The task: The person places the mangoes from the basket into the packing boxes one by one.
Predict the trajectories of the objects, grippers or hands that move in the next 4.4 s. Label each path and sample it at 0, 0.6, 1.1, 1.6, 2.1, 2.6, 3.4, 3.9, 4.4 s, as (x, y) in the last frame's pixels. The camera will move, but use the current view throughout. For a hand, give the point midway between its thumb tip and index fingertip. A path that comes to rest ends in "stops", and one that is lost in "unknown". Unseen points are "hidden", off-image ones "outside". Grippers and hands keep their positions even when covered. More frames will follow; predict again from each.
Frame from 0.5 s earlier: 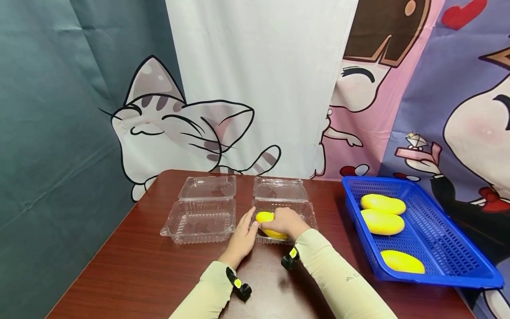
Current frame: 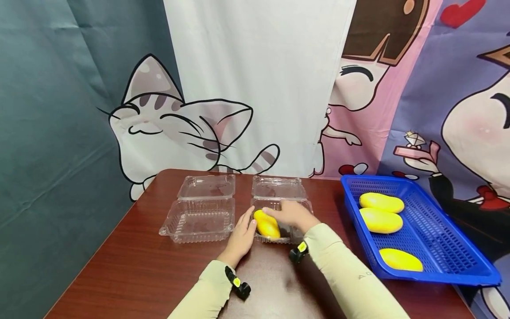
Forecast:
large yellow mango: (381, 221) (381, 221) (376, 221) (377, 205) (344, 178) (305, 193) (292, 203) (290, 203) (290, 209)
right hand: (272, 209) (356, 195) (372, 222) (373, 204) (345, 164) (310, 177) (298, 194) (298, 198) (294, 204)

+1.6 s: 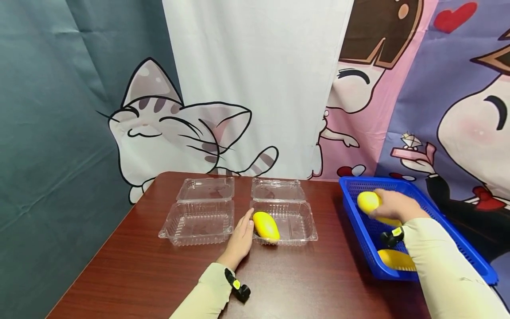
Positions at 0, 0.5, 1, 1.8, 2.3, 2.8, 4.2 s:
large yellow mango: (375, 206) (342, 179) (304, 194) (291, 204) (289, 204) (289, 210) (295, 212)
left hand: (252, 216) (252, 215) (252, 215) (252, 215) (252, 212) (251, 209) (245, 192)
right hand: (371, 205) (343, 166) (309, 178) (297, 195) (297, 199) (293, 206) (312, 188)

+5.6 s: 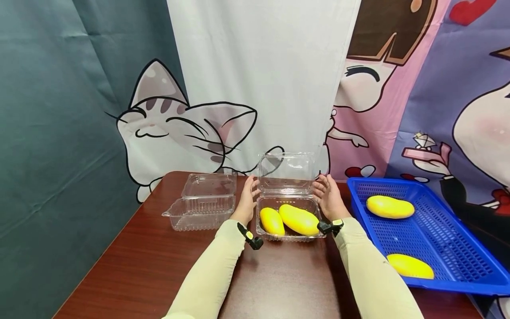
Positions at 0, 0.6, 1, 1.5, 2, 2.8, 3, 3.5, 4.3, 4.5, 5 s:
left hand: (252, 178) (257, 184) (258, 198) (257, 207) (255, 208) (257, 216) stops
right hand: (324, 175) (324, 184) (318, 201) (317, 210) (317, 211) (319, 217) (319, 217) (320, 217) (317, 218) (318, 218) (318, 226)

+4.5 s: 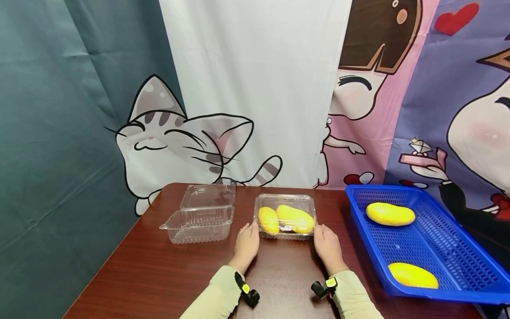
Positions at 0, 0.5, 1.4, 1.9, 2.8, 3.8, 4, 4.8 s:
clear plastic clamshell box: (285, 216) (286, 216) (284, 215) (285, 215) (297, 206) stops
clear plastic clamshell box: (202, 214) (202, 214) (202, 214) (202, 214) (202, 214) (202, 214) (205, 217) (218, 216)
small yellow mango: (269, 221) (269, 221) (269, 221) (269, 221) (281, 210) stops
large yellow mango: (296, 219) (296, 219) (296, 219) (296, 219) (306, 209) stops
left hand: (255, 223) (256, 224) (255, 224) (255, 221) (273, 206) unknown
right hand: (318, 226) (318, 235) (316, 235) (316, 232) (311, 214) (235, 219) (225, 226) (237, 226)

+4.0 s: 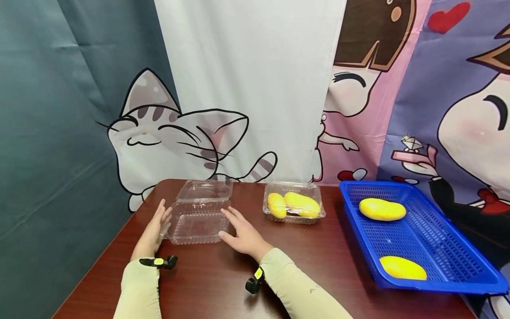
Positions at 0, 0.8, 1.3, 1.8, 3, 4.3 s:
clear plastic clamshell box: (200, 214) (213, 212) stops
long yellow mango: (382, 209) (382, 209) (382, 209) (380, 211) (359, 179) (207, 212)
left hand: (161, 203) (181, 208) (182, 211) stops
right hand: (220, 222) (232, 222) (307, 182) (372, 203) (354, 182) (204, 212)

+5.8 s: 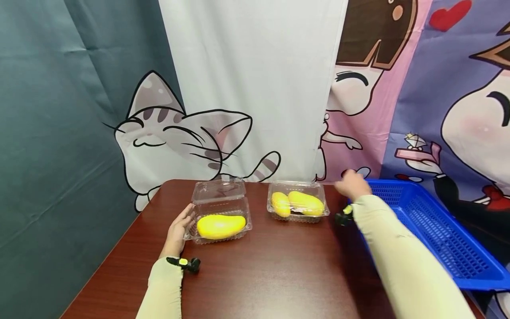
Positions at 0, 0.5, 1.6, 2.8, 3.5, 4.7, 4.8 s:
yellow mango: (403, 265) (403, 265) (399, 244) (255, 185) (227, 209) (229, 217) (229, 217)
left hand: (188, 210) (189, 210) (188, 211) (189, 211) (189, 211) (179, 207) (177, 205)
right hand: (343, 182) (392, 238) (394, 241) (254, 188) (225, 210) (247, 192) (249, 190)

